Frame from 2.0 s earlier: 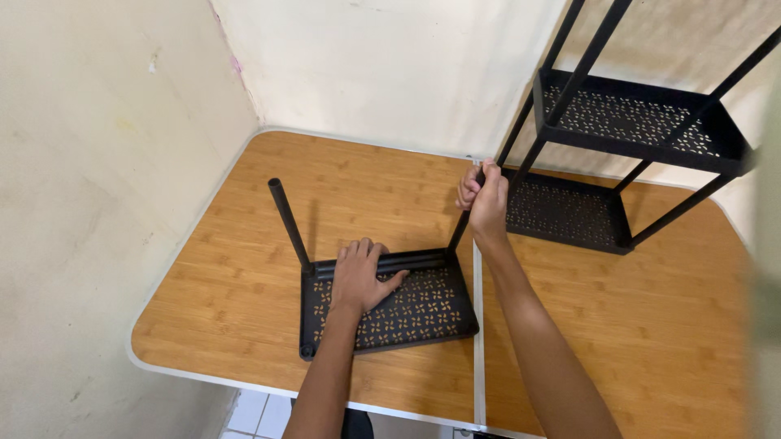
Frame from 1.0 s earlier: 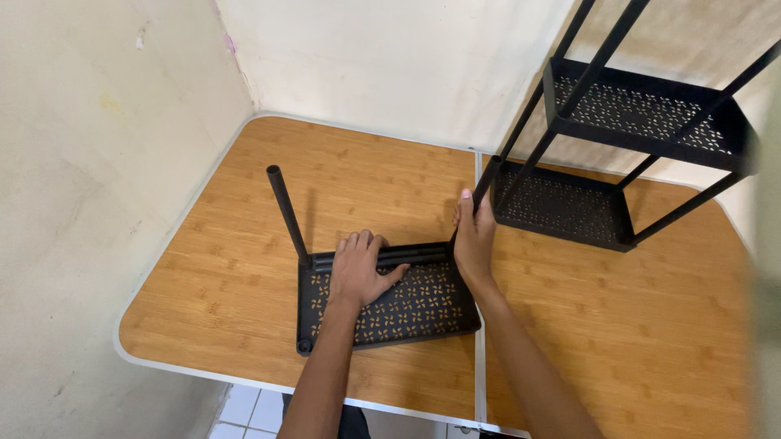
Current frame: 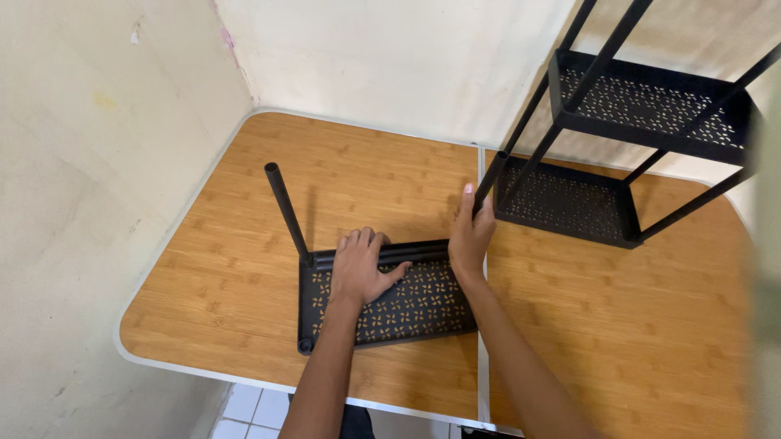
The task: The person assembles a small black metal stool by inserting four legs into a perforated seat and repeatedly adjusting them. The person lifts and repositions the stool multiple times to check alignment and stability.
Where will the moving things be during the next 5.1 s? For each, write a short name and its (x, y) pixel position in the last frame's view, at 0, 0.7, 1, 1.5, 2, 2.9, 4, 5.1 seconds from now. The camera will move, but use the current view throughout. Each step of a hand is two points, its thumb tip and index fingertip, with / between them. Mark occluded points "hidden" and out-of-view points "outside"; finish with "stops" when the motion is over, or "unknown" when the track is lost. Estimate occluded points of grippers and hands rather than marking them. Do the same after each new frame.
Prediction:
black perforated tray: (388, 296) (388, 296) (388, 295) (388, 294) (388, 289) (389, 288) (384, 270) (386, 261)
black tube leg: (481, 196) (480, 195) (477, 195) (476, 198) (465, 188) (477, 169) stops
left hand: (408, 265)/(384, 244) (409, 266)/(384, 244) (408, 264)/(383, 244) (408, 264)/(381, 243) (405, 258)/(378, 240) (403, 258)/(377, 238) (281, 161)/(257, 156) (360, 256)/(339, 239)
right hand: (470, 189)/(462, 209) (457, 200)/(470, 222) (464, 198)/(461, 203) (463, 180)/(486, 205) (475, 158)/(471, 169) (441, 209)/(441, 208) (402, 260)/(401, 223) (405, 251)/(407, 237)

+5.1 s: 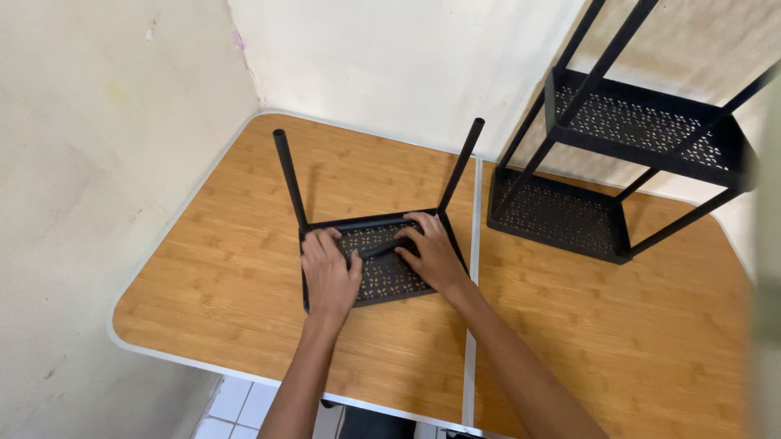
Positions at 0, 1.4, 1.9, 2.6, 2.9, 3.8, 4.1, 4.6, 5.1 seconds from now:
black perforated tray: (379, 259) (380, 244) (382, 244) (381, 245) (381, 245) (380, 245) (381, 250) (383, 244) (385, 243)
black tube leg: (381, 250) (491, 215) (497, 223) (491, 219) (498, 216) (492, 218) (489, 224) (494, 228) (491, 231)
black tube leg: (370, 224) (370, 224) (370, 224) (370, 224) (370, 224) (370, 224) (370, 224) (398, 257) (405, 264)
left hand: (354, 253)/(336, 235) (368, 243)/(346, 215) (369, 247)/(353, 223) (365, 247)/(350, 222) (365, 248)/(351, 221) (372, 247)/(353, 225) (372, 251)/(359, 216) (363, 255)/(359, 233) (364, 258)/(357, 252)
right hand: (398, 251)/(401, 238) (467, 216)/(478, 247) (471, 219)/(479, 248) (485, 202)/(474, 210) (517, 149)/(492, 163) (524, 171)/(507, 198) (519, 171)/(502, 199) (523, 182)/(501, 209) (492, 187)/(498, 216)

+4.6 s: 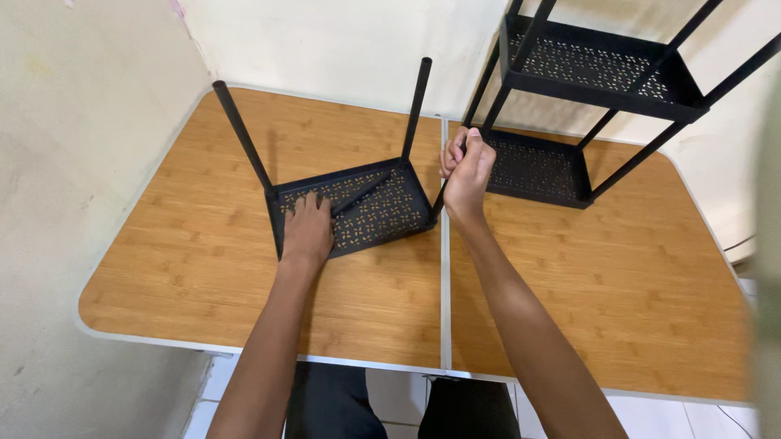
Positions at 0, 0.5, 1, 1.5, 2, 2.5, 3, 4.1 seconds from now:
black perforated tray: (350, 210) (351, 207) (354, 205) (352, 192) (356, 195) stops
black tube leg: (453, 177) (451, 181) (452, 175) (454, 154) stops
black tube leg: (348, 202) (347, 208) (348, 202) (351, 188) (320, 158) (237, 173) (258, 175) (277, 187)
left hand: (331, 223)/(325, 201) (331, 224)/(324, 219) (330, 216)/(322, 213) (334, 207)/(324, 205) (316, 192)/(308, 186) (273, 196)/(265, 186) (287, 205)/(274, 192) (304, 220)/(295, 213)
right hand: (477, 128)/(459, 159) (448, 136)/(456, 166) (452, 129)/(460, 154) (381, 233)/(373, 219) (385, 226)/(377, 219) stops

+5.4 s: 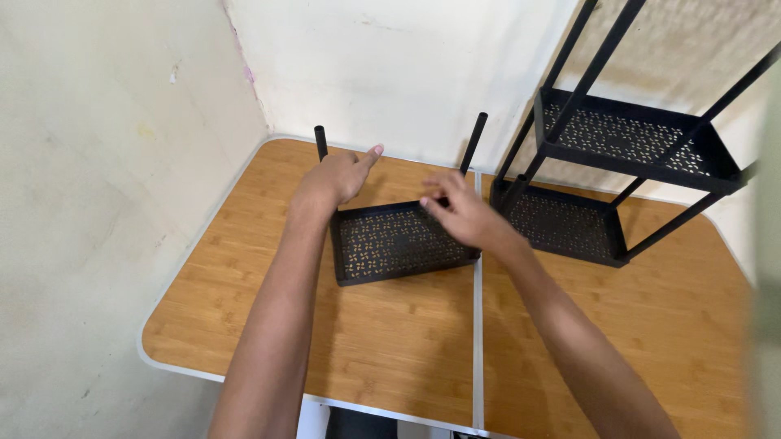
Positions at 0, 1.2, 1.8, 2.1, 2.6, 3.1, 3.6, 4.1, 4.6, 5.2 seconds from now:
black perforated tray: (403, 240) (407, 239) (403, 238) (402, 238) (401, 248) stops
black tube leg: (502, 212) (500, 209) (498, 208) (498, 207) (497, 217) (490, 229) stops
black tube leg: (336, 238) (341, 253) (341, 253) (329, 223) (328, 238) (316, 245) (318, 244) stops
left hand: (381, 144)/(354, 168) (384, 131)/(359, 135) (356, 114)/(357, 120) (328, 180)/(329, 182) (319, 189)/(332, 223) (301, 190)/(320, 223) (302, 190)/(318, 216) (315, 191)/(324, 225) (310, 192)/(327, 226) (308, 189)/(324, 229)
right hand: (421, 202)/(424, 186) (463, 142)/(476, 147) (468, 143)/(471, 148) (478, 128)/(473, 128) (522, 177)/(491, 184) (515, 178)/(491, 200) (516, 183)/(493, 201) (525, 181)/(503, 206) stops

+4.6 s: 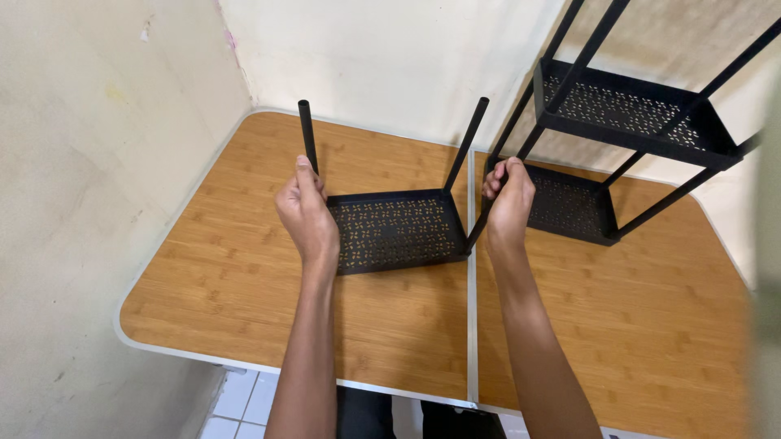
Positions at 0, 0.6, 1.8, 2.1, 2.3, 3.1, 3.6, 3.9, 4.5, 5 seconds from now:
left hand: (300, 166)/(318, 202) (298, 162)/(315, 205) (293, 159)/(315, 195) (302, 163)/(320, 204) (301, 171)/(322, 203) (305, 174)/(310, 216) (298, 169)/(308, 210) (292, 169)/(313, 201) (289, 167)/(312, 206) (297, 167)/(298, 207)
right hand: (519, 159)/(499, 181) (517, 160)/(496, 183) (515, 163)/(508, 196) (509, 158)/(503, 194) (509, 157)/(503, 193) (507, 152)/(502, 187) (519, 152)/(503, 185) (512, 155)/(490, 177) (522, 158)/(502, 185) (514, 165)/(512, 191)

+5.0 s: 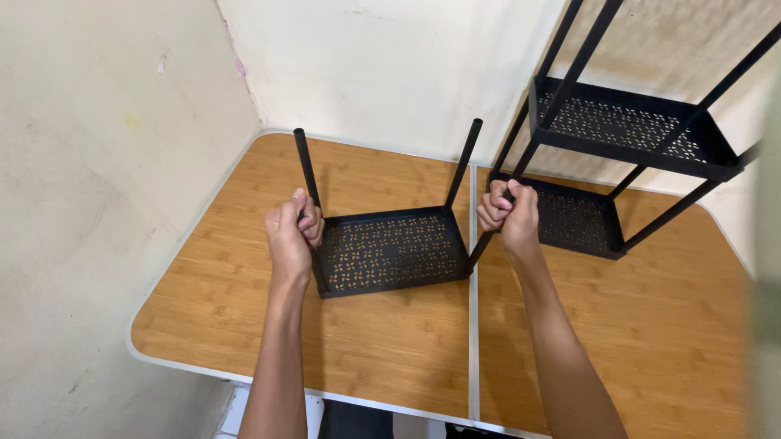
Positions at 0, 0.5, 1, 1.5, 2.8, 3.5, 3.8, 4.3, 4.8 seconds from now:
black perforated tray: (394, 251) (394, 259) (393, 298) (381, 302) (386, 312) (380, 305) (382, 303) (384, 301) (388, 291)
black tube leg: (463, 165) (463, 165) (463, 165) (465, 203) (463, 213) (465, 213) (466, 212) (475, 223) (496, 226)
black tube leg: (309, 174) (309, 174) (309, 174) (309, 174) (290, 230) (289, 229) (291, 220) (297, 235) (297, 235)
black tube leg: (491, 230) (494, 243) (500, 302) stops
black tube leg: (312, 251) (309, 259) (286, 322) (262, 352) (265, 331) stops
left hand: (296, 188)/(298, 227) (292, 188)/(299, 220) (280, 226)/(282, 268) (286, 247)/(279, 285) (273, 165)/(284, 200) (273, 170)/(280, 209) (279, 157)/(297, 184) (287, 163)/(300, 143) (378, 292)/(377, 274)
right hand: (512, 179)/(510, 205) (515, 187)/(509, 217) (520, 180)/(510, 195) (492, 146)/(454, 157) (483, 153)/(470, 179) (486, 158)/(489, 188) (489, 159)/(481, 189) (500, 162)/(484, 195) (531, 161)/(510, 194)

